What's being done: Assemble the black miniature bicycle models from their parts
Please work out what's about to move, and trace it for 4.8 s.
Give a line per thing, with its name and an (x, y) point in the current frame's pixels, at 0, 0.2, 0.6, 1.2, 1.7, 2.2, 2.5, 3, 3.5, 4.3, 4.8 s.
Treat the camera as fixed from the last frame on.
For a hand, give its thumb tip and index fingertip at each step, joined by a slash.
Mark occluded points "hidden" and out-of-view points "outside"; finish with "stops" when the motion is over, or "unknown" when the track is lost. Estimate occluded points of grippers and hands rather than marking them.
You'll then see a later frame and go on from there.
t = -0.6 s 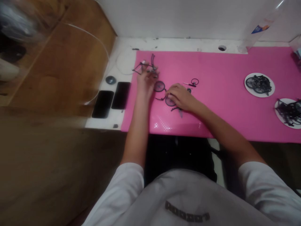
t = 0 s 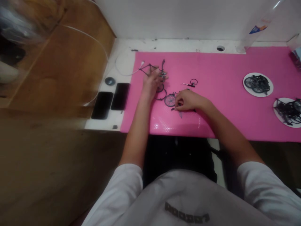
black miniature bicycle frame: (153, 70) (154, 70) (159, 73) (167, 79) (165, 76) stops
miniature bicycle handlebar: (175, 109) (175, 105) (184, 79) (185, 79) (178, 84) (176, 83) (175, 83) (176, 83) (177, 79) stops
left hand: (158, 66)/(158, 68) (162, 68)/(160, 68) (170, 76)/(168, 72) (179, 86)/(175, 81) (177, 83)/(175, 81) (177, 81)/(174, 79) (178, 81)/(174, 79) (178, 82)/(174, 79) (178, 81)/(174, 79) (179, 83)/(174, 84) (178, 82)/(175, 82)
right hand: (175, 109)/(177, 109) (174, 105)/(177, 105) (181, 76)/(184, 78) (182, 76)/(184, 80) (178, 81)/(179, 83) (176, 89)/(175, 85) (173, 94)/(175, 85) (173, 92)/(175, 85) (178, 83)/(178, 86) (178, 80)/(180, 79) (178, 82)/(180, 82)

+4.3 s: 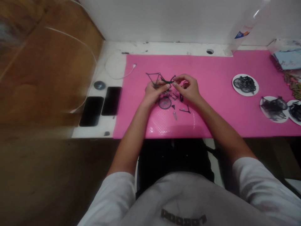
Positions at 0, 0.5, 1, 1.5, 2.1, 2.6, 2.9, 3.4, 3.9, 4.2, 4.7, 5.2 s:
black miniature bicycle frame: (158, 79) (157, 79) (157, 79) (157, 80) (167, 72) (164, 84) (159, 83) (158, 84) (153, 78) (154, 78) (156, 79) (155, 80)
miniature bicycle handlebar: (168, 82) (169, 81) (169, 82) (169, 81) (181, 77) (174, 82) (170, 78) (169, 78) (164, 73) (165, 73) (167, 75) (165, 73)
left hand: (172, 85)/(168, 86) (171, 84)/(168, 84) (171, 84)/(169, 86) (171, 84)/(168, 86) (171, 89)/(161, 76) (170, 87)/(166, 80) (170, 85)/(167, 84) (172, 89)/(169, 84) (167, 83)/(165, 80) (168, 83)/(166, 81) stops
right hand: (171, 83)/(173, 81) (171, 84)/(173, 84) (170, 85)/(173, 85) (170, 85)/(173, 86) (178, 73)/(179, 83) (171, 82)/(179, 88) (170, 84)/(178, 89) (169, 83)/(175, 90) (171, 101)/(172, 100) (172, 110)/(171, 110) (172, 108)/(170, 110) (171, 88)/(171, 89)

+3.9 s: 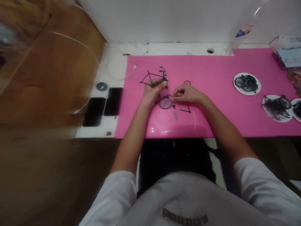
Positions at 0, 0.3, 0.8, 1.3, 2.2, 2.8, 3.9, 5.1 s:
black miniature bicycle frame: (153, 78) (154, 78) (156, 80) (155, 80) (156, 80) (158, 81) (164, 77) (165, 83)
miniature bicycle handlebar: (164, 73) (165, 73) (167, 75) (165, 73) (166, 74) (169, 77) (176, 75) (175, 80)
left hand: (167, 83)/(165, 80) (168, 83)/(166, 81) (170, 85)/(168, 81) (169, 84)/(167, 83) (169, 84)/(168, 82) (171, 87)/(169, 84) (168, 80)/(170, 86) (173, 86)/(171, 82)
right hand: (171, 101)/(172, 100) (172, 110)/(171, 110) (172, 108)/(171, 110) (171, 88)/(172, 89) (174, 84)/(173, 85) (174, 86)/(172, 87) (175, 80)/(174, 79) (176, 78)/(175, 78)

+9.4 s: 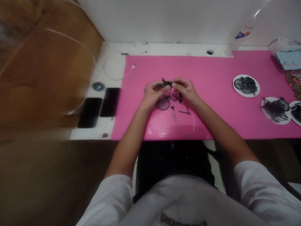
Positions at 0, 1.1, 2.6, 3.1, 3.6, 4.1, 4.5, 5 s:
small screwdriver with key ring: hidden hidden (181, 87) (180, 88) (179, 80) (178, 81) (178, 81) (178, 84)
right hand: (170, 84)/(171, 83) (170, 86)/(171, 86) (179, 85)/(180, 87) (176, 85)/(180, 86) (178, 76)/(177, 80) (176, 77)/(175, 82) (176, 78)/(174, 82) (175, 79)/(178, 84)

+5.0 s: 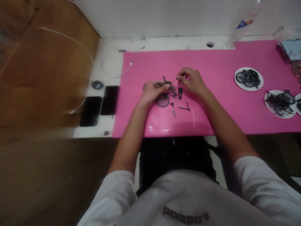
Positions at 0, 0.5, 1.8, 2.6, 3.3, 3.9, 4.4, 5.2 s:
miniature bicycle handlebar: (173, 89) (173, 89) (173, 89) (171, 85) (167, 80) (166, 80) stops
small screwdriver with key ring: (177, 79) (177, 81) (178, 83) (176, 82) (173, 83) stops
left hand: (172, 85)/(170, 83) (172, 86)/(170, 84) (173, 88)/(170, 85) (168, 86)/(167, 82) (162, 84)/(166, 80) (161, 82)/(164, 81) (160, 84)/(165, 80) (160, 87)/(165, 82)
right hand: (173, 75)/(177, 79) (173, 76)/(177, 81) (173, 83)/(179, 83) (172, 80)/(174, 83) (169, 78)/(172, 88) (166, 82)/(170, 90) (171, 81)/(171, 88) (167, 79)/(173, 89)

